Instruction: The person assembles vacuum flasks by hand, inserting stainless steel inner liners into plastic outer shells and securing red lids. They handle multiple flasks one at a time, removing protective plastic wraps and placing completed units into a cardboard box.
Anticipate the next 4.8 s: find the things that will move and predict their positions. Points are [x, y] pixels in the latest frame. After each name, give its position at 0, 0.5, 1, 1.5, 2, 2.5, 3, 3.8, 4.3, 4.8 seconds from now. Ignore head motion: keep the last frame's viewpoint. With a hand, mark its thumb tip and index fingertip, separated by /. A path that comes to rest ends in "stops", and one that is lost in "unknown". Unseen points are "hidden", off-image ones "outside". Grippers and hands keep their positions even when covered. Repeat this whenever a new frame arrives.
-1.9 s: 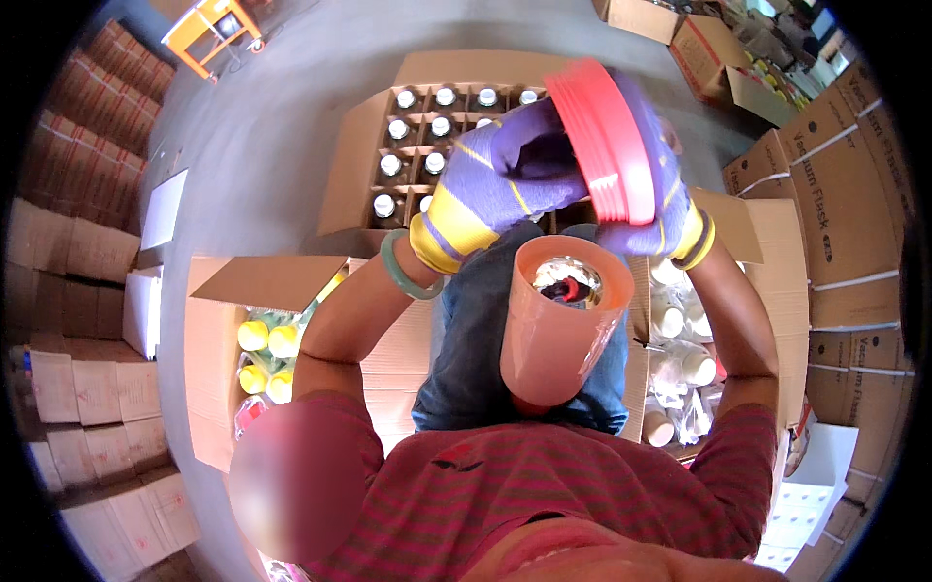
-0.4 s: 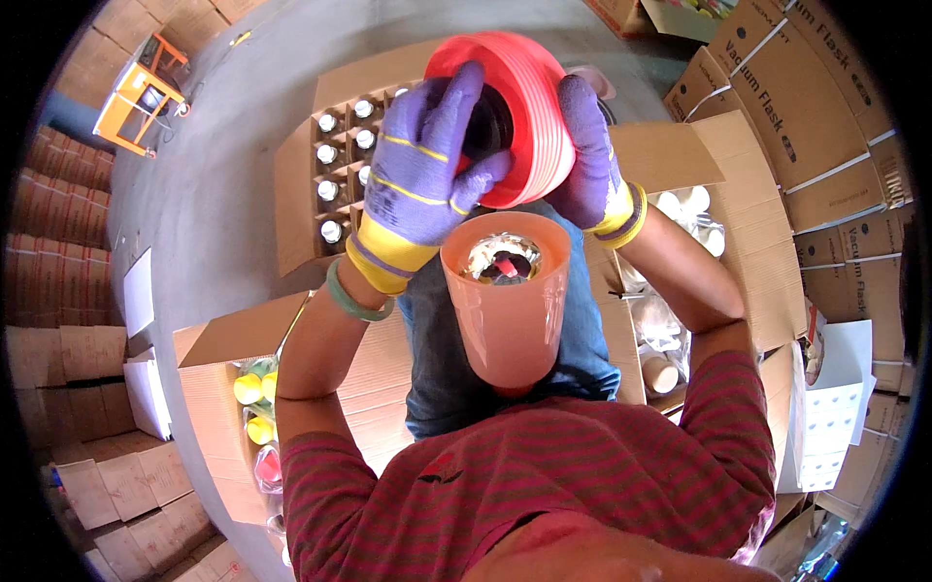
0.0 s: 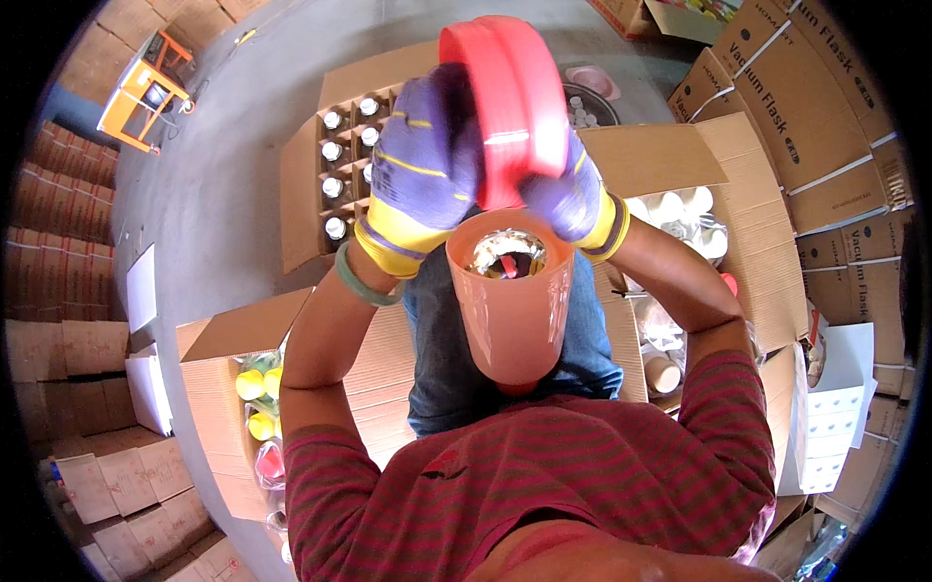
red screw-on cap with black center plug: [507, 109] [485, 130] [546, 142] [497, 208] [554, 267] [440, 283] [544, 160] [505, 240] [510, 236] [507, 222]
left hand: [492, 135]/[468, 75] [478, 130]/[459, 97] [535, 172]/[496, 114] [408, 110]/[406, 65] [528, 148]/[512, 92] [472, 155]/[463, 104] [466, 71]/[451, 15] [335, 176]/[338, 129] [433, 205]/[466, 171] [462, 218]/[473, 199]
right hand: [496, 195]/[491, 77] [492, 210]/[471, 100] [603, 154]/[530, 54] [574, 268]/[540, 59] [517, 230]/[503, 79] [480, 330]/[470, 107] [560, 122]/[445, 44] [520, 285]/[431, 222] [546, 222]/[510, 209] [530, 187]/[506, 197]

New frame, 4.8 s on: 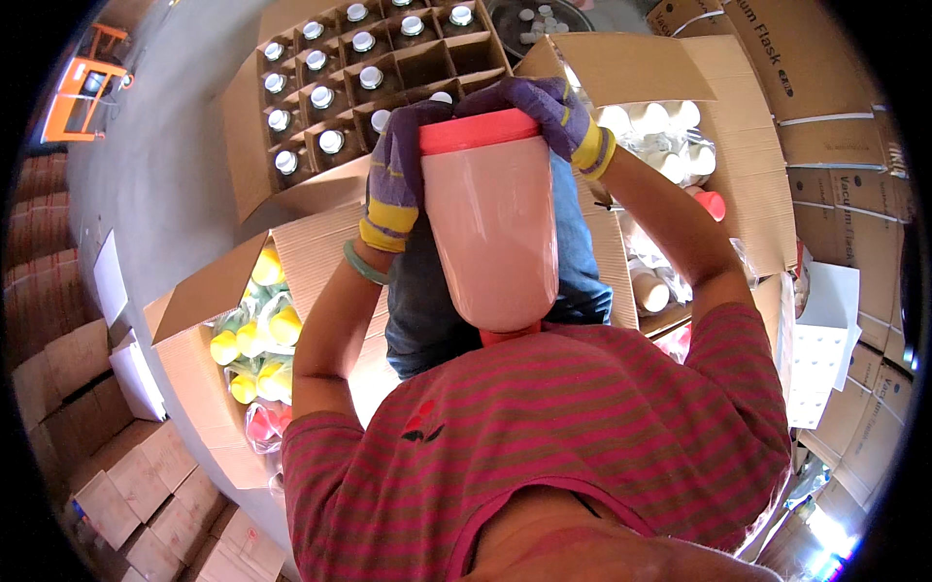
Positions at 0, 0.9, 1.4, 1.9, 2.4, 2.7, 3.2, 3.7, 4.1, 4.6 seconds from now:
pink vacuum flask body: [492, 233] [486, 236] [502, 245] [498, 258] [491, 270] [489, 271] [489, 270] [486, 273] [480, 258] [476, 274]
red screw-on cap with black center plug: [481, 131] [457, 129] [474, 137] [454, 155] [450, 166] [456, 165] [461, 158] [466, 160] [453, 140] [456, 150]
left hand: [425, 130]/[438, 107] [374, 105]/[407, 85] [438, 132]/[450, 105] [425, 150]/[440, 108] [420, 136]/[438, 128] [428, 131]/[444, 123] [420, 123]/[433, 93] [427, 124]/[440, 91] [409, 106]/[444, 72] [391, 131]/[430, 119]
right hand: [507, 89]/[477, 102] [533, 96]/[476, 83] [511, 135]/[483, 119] [501, 161]/[445, 107] [500, 193]/[469, 127] [512, 172]/[472, 125] [501, 78]/[453, 81] [476, 101]/[449, 91] [524, 185]/[448, 101] [528, 219]/[460, 160]

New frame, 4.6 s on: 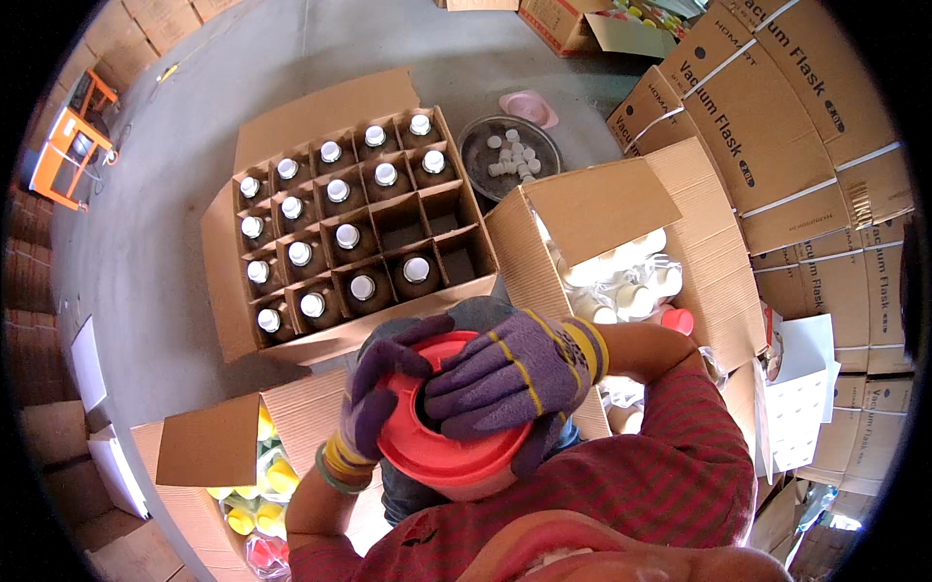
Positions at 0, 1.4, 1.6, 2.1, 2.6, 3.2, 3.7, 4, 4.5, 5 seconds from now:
pink vacuum flask body: [473, 487] [477, 490] [483, 484] [467, 478] [478, 479] [499, 489] [492, 513] stops
red screw-on cap with black center plug: [453, 412] [460, 411] [470, 409] [440, 404] [462, 407] [471, 401] [485, 427] [495, 424] [506, 436] [501, 433]
left hand: [394, 401]/[424, 367] [420, 383]/[445, 320] [421, 386]/[434, 335] [409, 366]/[443, 315] [402, 394]/[404, 348] [462, 457]/[383, 355] [456, 475]/[431, 394] [465, 513]/[425, 375] [470, 502]/[473, 396] [460, 497]/[454, 380]
right hand: [517, 462]/[459, 425] [503, 472]/[468, 417] [534, 443]/[485, 412] [480, 471]/[448, 409] [548, 442]/[483, 414] [446, 391]/[450, 346] [457, 414]/[467, 365] [466, 418]/[478, 359] [419, 460]/[416, 410] [399, 433]/[403, 411]

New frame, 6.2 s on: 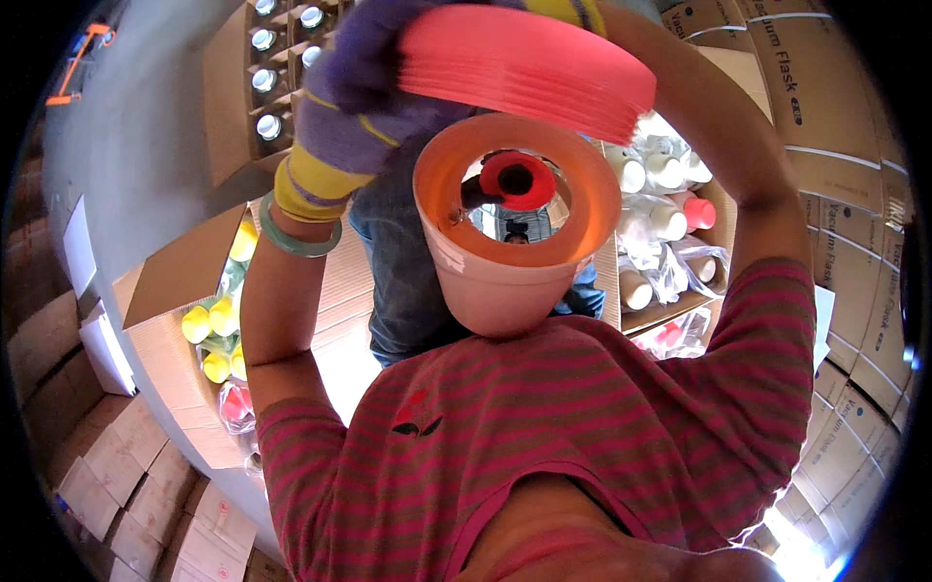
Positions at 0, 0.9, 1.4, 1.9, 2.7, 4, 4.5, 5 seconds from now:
pink vacuum flask body: [507, 255] [512, 276] [520, 270] [503, 259] [515, 257] [507, 250] [505, 250] [521, 257]
red screw-on cap with black center plug: [524, 68] [519, 167] [533, 161] [496, 139] [520, 141] [500, 126] [495, 125] [516, 142]
left hand: [405, 71]/outside [425, 126]/[462, 113] [477, 144]/[505, 127] [422, 116]/[416, 56] [463, 159]/[496, 120] [430, 65]/[488, 30] [444, 73]/[490, 50] [452, 124]/[482, 82]
right hand: outside/[408, 21] [620, 193]/[560, 118] [622, 156]/[557, 113] [649, 150]/[546, 93] [594, 112]/[530, 95] [596, 85]/[521, 65] [555, 113]/[504, 71] [584, 100]/[513, 85]

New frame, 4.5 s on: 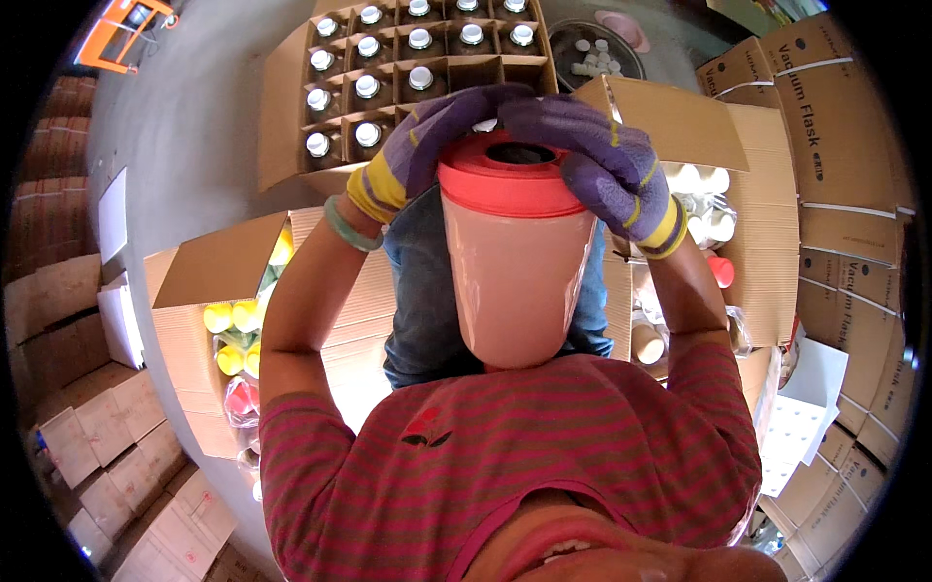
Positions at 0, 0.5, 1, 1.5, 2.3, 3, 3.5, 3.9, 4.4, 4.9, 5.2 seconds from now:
pink vacuum flask body: [517, 284] [533, 294] [526, 277] [556, 334] [616, 380] [584, 394] [559, 373] [548, 367] [576, 360] [547, 319] [537, 314]
red screw-on cap with black center plug: [518, 170] [537, 187] [498, 179] [584, 238] [624, 294] [611, 321] [592, 304] [587, 294] [628, 270] [660, 294] [649, 294]
two-pronged metal wrench: hidden hidden [637, 262] [683, 219] [659, 268] [597, 287] [579, 254] [577, 271] [658, 230] [679, 286] [667, 266]
left hand: [479, 119]/[521, 101] [482, 166]/[512, 130] [435, 163]/[459, 153] [539, 275]/[550, 235] [598, 364]/[605, 355] [571, 356]/[560, 355] [548, 326]/[549, 319] [535, 316]/[523, 313] [602, 315]/[608, 302] [659, 362]/[665, 353] [641, 363]/[644, 362]
right hand: [569, 162]/[528, 123] [601, 152]/[540, 135] [630, 261]/[643, 229] [692, 189]/[679, 201] [617, 253]/[624, 226] [596, 277]/[598, 226] [566, 283]/[581, 238] [571, 297]/[543, 232] [658, 180]/[665, 212] [687, 250]/[676, 283] [650, 252]/[669, 255]

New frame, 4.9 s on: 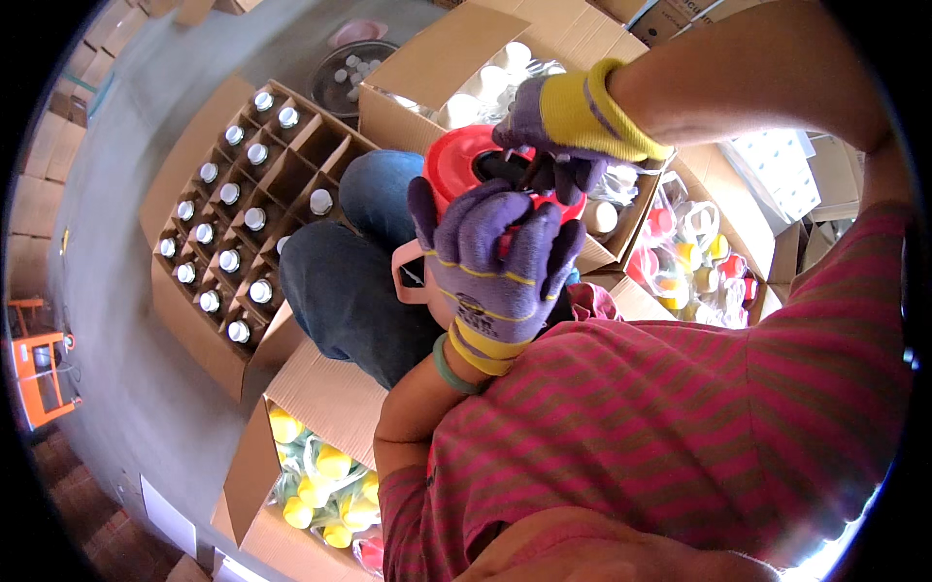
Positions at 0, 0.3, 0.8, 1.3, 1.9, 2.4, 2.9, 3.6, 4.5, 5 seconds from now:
pink vacuum flask body: [444, 291] [437, 295] [477, 310] [513, 288] [527, 302] [501, 309] [478, 304] hidden [431, 290] [410, 278]
red screw-on cap with black center plug: [502, 180] [497, 191] [442, 228] [475, 191] [495, 219] [466, 223] [442, 207] [513, 203] [369, 223] [338, 214]
two-pronged metal wrench: [527, 157] [506, 155] [439, 214] [487, 144] [485, 198] [444, 214] [420, 108] [487, 153] [487, 148] [493, 166]
left hand: [569, 223]/[554, 213] [559, 240]/[547, 238] [439, 290]/[420, 283] [500, 245]/[481, 242] [521, 285]/[494, 291] [462, 295]/[451, 290] [452, 272]/[425, 269] [554, 249]/[536, 257] [297, 259]/[304, 260] [286, 246]/[295, 229]
right hand: [500, 130]/[524, 159] [481, 162]/[501, 147] [426, 228]/[407, 198] [454, 127]/[487, 145] [480, 195]/[483, 168] [417, 237]/[411, 206] [403, 156]/[439, 147] [482, 166]/[505, 158] [483, 157]/[478, 145] [464, 162]/[456, 137]

